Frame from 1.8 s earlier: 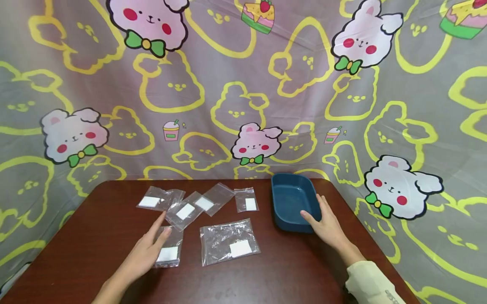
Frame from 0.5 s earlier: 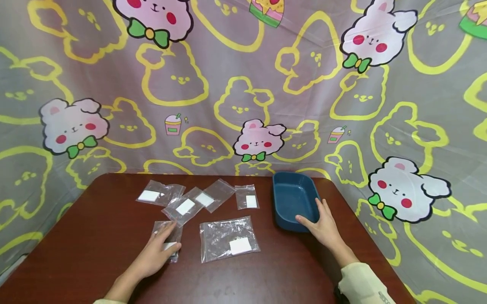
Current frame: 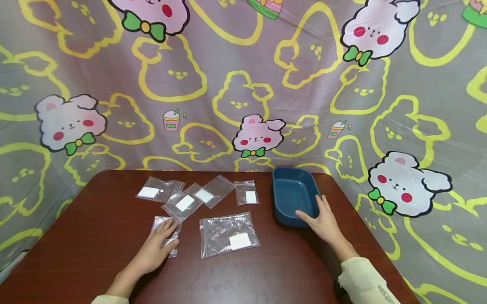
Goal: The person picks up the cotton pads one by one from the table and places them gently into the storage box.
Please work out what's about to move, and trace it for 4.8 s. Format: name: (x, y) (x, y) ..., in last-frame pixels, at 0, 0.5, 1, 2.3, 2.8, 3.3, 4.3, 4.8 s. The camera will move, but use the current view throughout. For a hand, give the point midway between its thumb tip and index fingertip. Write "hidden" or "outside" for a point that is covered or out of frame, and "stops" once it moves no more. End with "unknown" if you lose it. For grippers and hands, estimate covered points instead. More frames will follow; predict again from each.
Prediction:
small clear bag with cotton pad: (167, 236) (166, 235) (166, 234) (162, 229) (166, 225) (176, 222) (208, 213) (223, 208)
left hand: (176, 232) (175, 232) (173, 232) (168, 221) (172, 218) (182, 215) (215, 209) (227, 204)

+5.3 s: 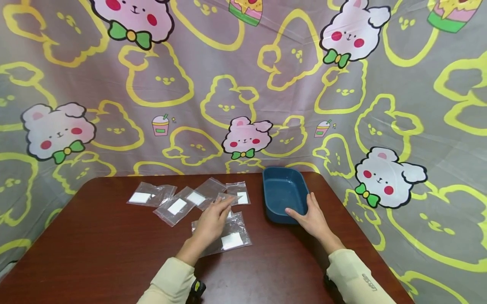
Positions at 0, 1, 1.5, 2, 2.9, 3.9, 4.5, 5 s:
small clear bag with cotton pad: (226, 204) (255, 200) (269, 197) (277, 196) (282, 202) (279, 205) stops
left hand: (233, 202) (261, 197) (277, 195) (285, 194) (288, 195) (276, 199) (238, 213) (224, 229)

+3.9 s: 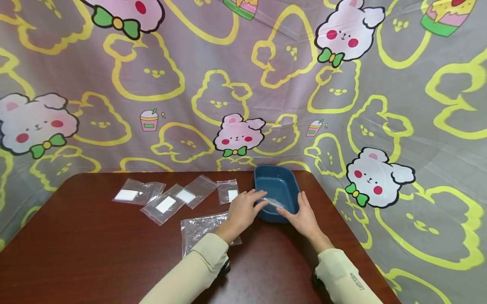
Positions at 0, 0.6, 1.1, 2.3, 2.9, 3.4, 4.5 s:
large clear bag with cotton pad: (205, 232) (205, 232) (205, 232) (212, 230) (210, 231) (211, 232) (214, 217)
left hand: (267, 198) (229, 212) (214, 229) (215, 235) (213, 235) (212, 235) (208, 218)

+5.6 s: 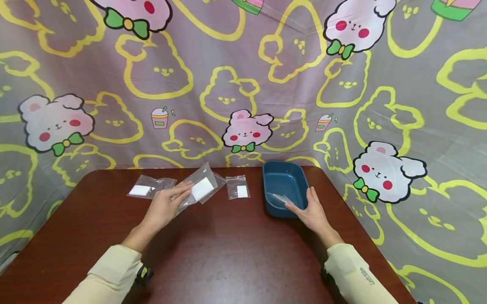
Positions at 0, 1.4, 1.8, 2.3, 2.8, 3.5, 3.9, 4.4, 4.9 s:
large clear bag with cotton pad: (196, 187) (212, 187) (220, 186) (232, 186) (245, 184) (265, 180) (272, 177) (277, 177) (281, 179)
left hand: (191, 189) (210, 191) (218, 189) (228, 189) (242, 186) (261, 182) (268, 179) (273, 179) (277, 179)

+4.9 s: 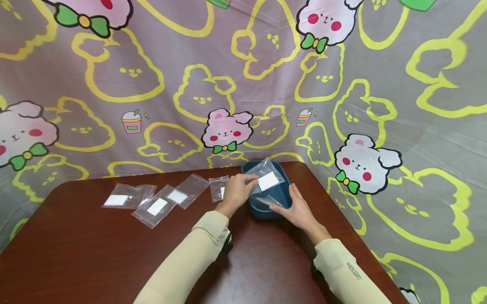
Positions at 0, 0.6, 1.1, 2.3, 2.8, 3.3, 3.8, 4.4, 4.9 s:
large clear bag with cotton pad: (263, 177) (267, 179) (260, 191) stops
left hand: (259, 179) (263, 181) (264, 184) (231, 184) (192, 192) (161, 200) (152, 206) stops

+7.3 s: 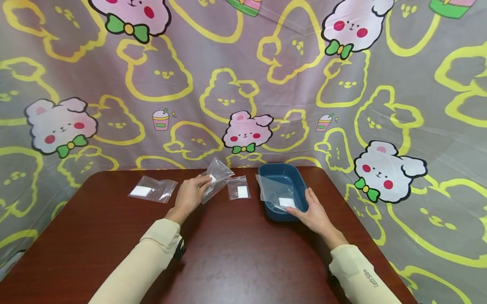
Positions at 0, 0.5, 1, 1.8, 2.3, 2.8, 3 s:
narrow clear bag with cotton pad: (215, 174) (238, 173) (267, 170) (283, 174) (288, 181) (287, 193) (286, 193)
left hand: (210, 181) (234, 179) (263, 176) (280, 180) (284, 183) (278, 183) (272, 184)

